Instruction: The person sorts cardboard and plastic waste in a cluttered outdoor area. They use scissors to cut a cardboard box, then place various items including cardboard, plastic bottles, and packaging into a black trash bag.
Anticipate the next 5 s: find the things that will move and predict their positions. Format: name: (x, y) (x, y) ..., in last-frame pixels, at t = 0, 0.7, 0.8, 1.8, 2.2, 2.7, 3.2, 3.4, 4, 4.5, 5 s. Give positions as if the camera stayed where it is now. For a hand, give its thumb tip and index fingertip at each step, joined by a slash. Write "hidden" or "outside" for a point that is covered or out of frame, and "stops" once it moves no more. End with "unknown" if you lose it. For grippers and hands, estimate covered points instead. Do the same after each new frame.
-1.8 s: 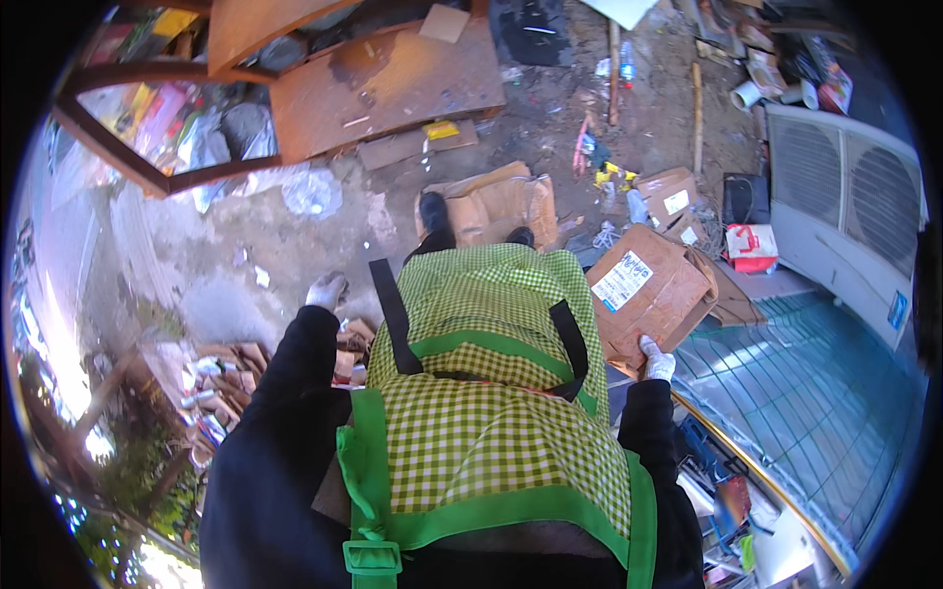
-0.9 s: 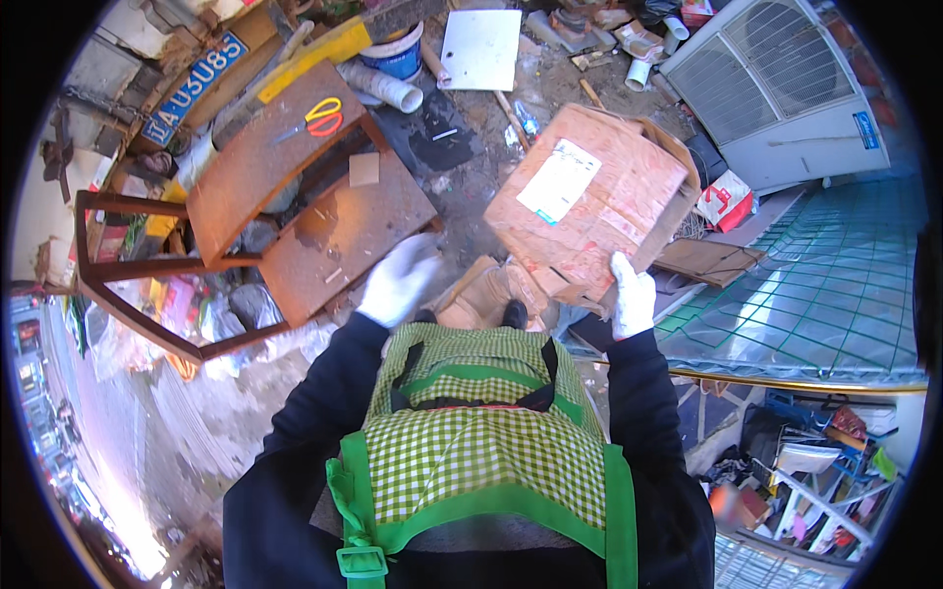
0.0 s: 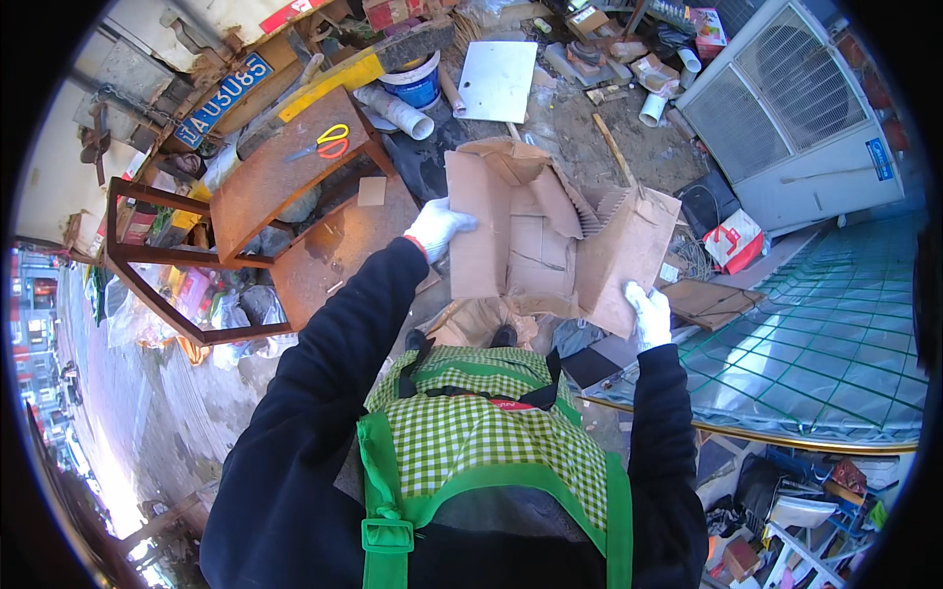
large brown cardboard box: (548, 239) (447, 153) (437, 143) (498, 118) (418, 201) (373, 213) (370, 218) (370, 222) (385, 221) stops
orange and yellow scissors: (318, 146) (318, 146) (318, 146) (318, 146) (318, 146) (318, 146) (320, 150) (319, 149) (403, 153) (454, 214) (440, 230)
right hand: (627, 282)/(622, 280) (552, 212)/(553, 109) (522, 211)/(536, 101) (525, 95)/(523, 95) (428, 162)/(426, 172) (403, 207)/(406, 205) (329, 143)/(317, 133) (331, 145)/(319, 135) (408, 149)/(418, 160) (459, 205)/(476, 223) (435, 222)/(449, 239)

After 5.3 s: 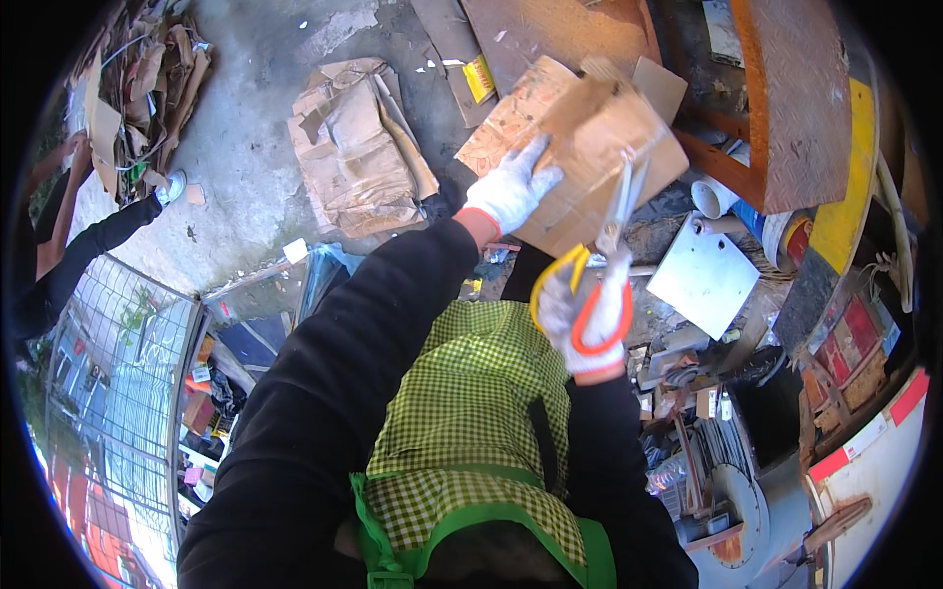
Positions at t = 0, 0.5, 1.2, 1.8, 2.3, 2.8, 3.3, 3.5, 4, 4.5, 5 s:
large brown cardboard box: (578, 152) (580, 161) (561, 140) (593, 168) (548, 229) (505, 183) (510, 207) (508, 188) (490, 231) (487, 305) (424, 246)
orange and yellow scissors: (601, 258) (618, 288) (818, 205) (817, 153) stops
left hand: (557, 178)/(540, 141) (612, 200)/(627, 134) (576, 140)/(548, 92) (578, 144)/(563, 143) (551, 221)/(528, 216) (548, 234)/(531, 195) (526, 256)/(520, 233) (538, 261)/(518, 225) (552, 255)/(546, 249) (542, 365)/(525, 367) (388, 387)/(375, 384)
right hand: (629, 251)/(569, 268) (647, 282)/(589, 304) (805, 220)/(826, 218) (613, 211)/(680, 160) (565, 235)/(605, 161) (558, 187)/(621, 143) (523, 194)/(590, 137) (529, 196)/(591, 132) (536, 188)/(567, 133) (554, 213)/(568, 190) (562, 224)/(561, 223)

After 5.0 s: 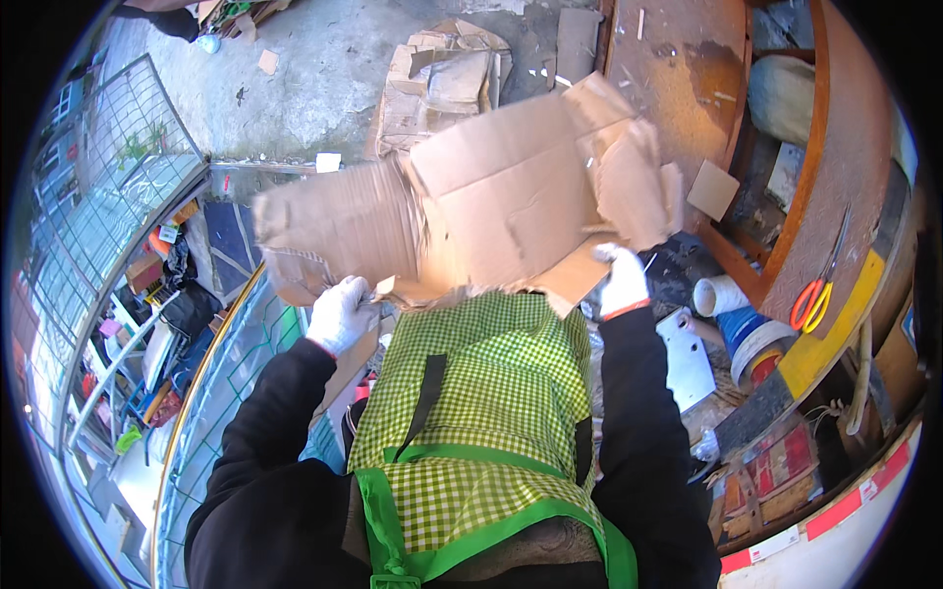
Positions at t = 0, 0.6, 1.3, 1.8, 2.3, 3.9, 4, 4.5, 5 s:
large brown cardboard box: (479, 206) (415, 189) (364, 252) (320, 283) (359, 136) (386, 96) stops
left hand: (378, 313)/(367, 304) (484, 200)/(475, 168) (319, 309)/(321, 288) (245, 279)/(245, 260) (278, 208)/(267, 160) (411, 347)/(417, 340) (393, 324)/(398, 317) (348, 302)/(356, 299) (335, 266)/(344, 264)
right hand: (598, 249)/(598, 247) (487, 210)/(523, 182) (363, 281)/(344, 231) (353, 280)/(355, 221) (431, 87)/(432, 93) (615, 152)/(615, 136) (587, 115)/(584, 99) (557, 144)/(563, 127) outside

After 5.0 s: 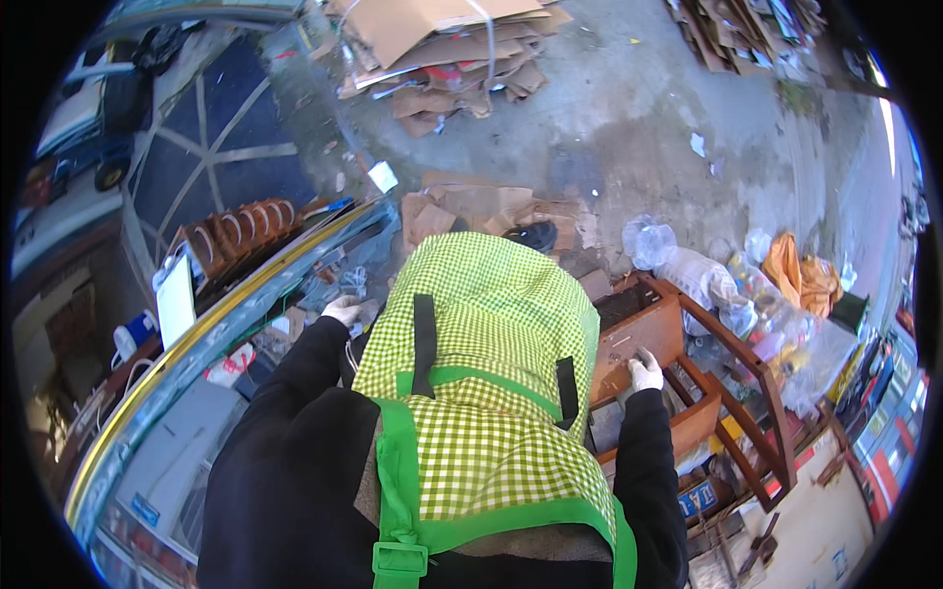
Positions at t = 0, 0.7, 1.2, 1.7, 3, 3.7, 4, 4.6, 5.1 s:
flattened ZLT-printed cardboard box: (284, 324) (284, 324) (284, 324) (284, 324) (284, 324) (290, 324) (286, 358) (323, 348) (310, 356)
left hand: (360, 308)/(359, 304) (389, 368)/(386, 362) (382, 352)/(385, 350) (494, 429)/(493, 424) (342, 391)/(347, 390) (281, 324)/(284, 322) (278, 358)/(279, 354) (328, 361)/(326, 356) (325, 368)/(324, 368)
right hand: (626, 363)/(633, 349) (625, 306)/(625, 294) (635, 277)/(634, 265) (585, 178)/(575, 165) (325, 347)/(325, 338) (256, 329)/(243, 334) (262, 326)/(246, 334) (255, 335)/(246, 340) (274, 359)/(262, 356)

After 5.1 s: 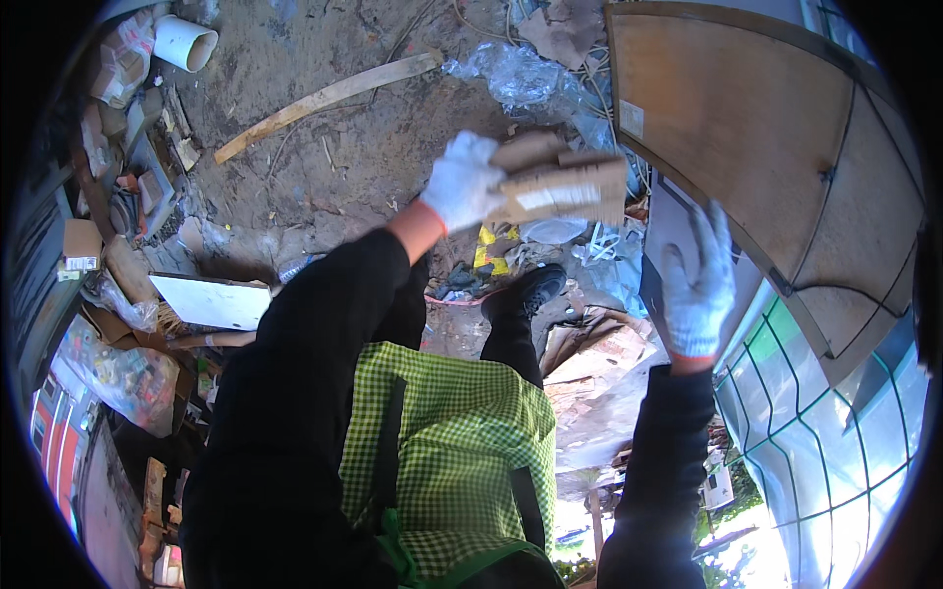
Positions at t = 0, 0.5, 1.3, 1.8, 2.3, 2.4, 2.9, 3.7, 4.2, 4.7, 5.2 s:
flattened ZLT-printed cardboard box: (557, 193) (512, 308) (583, 373) (595, 338) hidden hidden hidden hidden hidden hidden hidden
small flattened cardboard box with shipping label: (528, 152) (549, 269) (579, 454) (577, 390) hidden hidden hidden hidden hidden hidden hidden
white board with holes: (211, 302) (211, 302) (211, 302) (211, 302) (211, 302) (211, 302) (211, 302) (211, 302) (211, 302) (211, 302) (191, 305)
left hand: (502, 202)/(495, 183) (513, 315)/(515, 308) (575, 375)/(588, 363) (593, 340)/(610, 307) (288, 307)/(280, 290) (277, 356)/(271, 341) (432, 428)/(432, 424) (409, 377)/(421, 364) (333, 351)/(350, 339) (294, 322)/(308, 316) (275, 310)/(288, 300)
right hand: (675, 244)/(700, 205) (505, 335)/(545, 285) (560, 460)/(588, 467) (566, 382)/(585, 391) (497, 446)/(501, 436) (519, 446)/(524, 437) (593, 378)/(598, 347) (197, 83)/(215, 71) (195, 217)/(202, 197) (212, 253)/(215, 242) (177, 312)/(180, 305)

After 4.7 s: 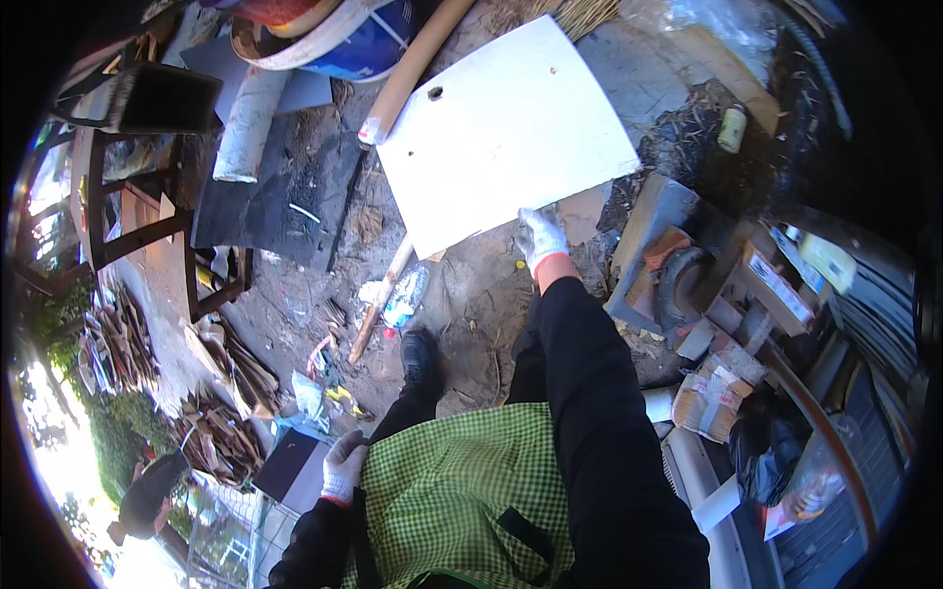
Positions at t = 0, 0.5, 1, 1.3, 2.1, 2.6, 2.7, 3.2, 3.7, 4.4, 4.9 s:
white board with holes: (504, 135) (512, 143) (645, 197) (656, 197) (601, 172) stops
clear plastic bottle with red cap: (405, 297) (405, 297) (405, 297) (405, 297) (403, 305) (393, 395) (367, 446) (245, 403) (97, 379) (54, 344) hidden
left hand: (359, 447)/(356, 432) (378, 462)/(377, 452) (404, 465)/(401, 454) (417, 476)/(414, 465) (393, 525)/(382, 512) (365, 517)/(357, 506) (360, 517)/(360, 507) (339, 545)/(342, 539) (246, 519)/(250, 515) (157, 410)/(161, 408) (131, 380)/(135, 379)
right hand: (521, 212)/(530, 208) (528, 160)/(532, 155) (703, 178)/(701, 176) (717, 191)/(720, 191) (437, 284)/(416, 266) (452, 412)/(459, 354) (429, 470)/(445, 409) (271, 402)/(284, 376) (108, 383)/(109, 363) (62, 352)/(62, 334) unknown

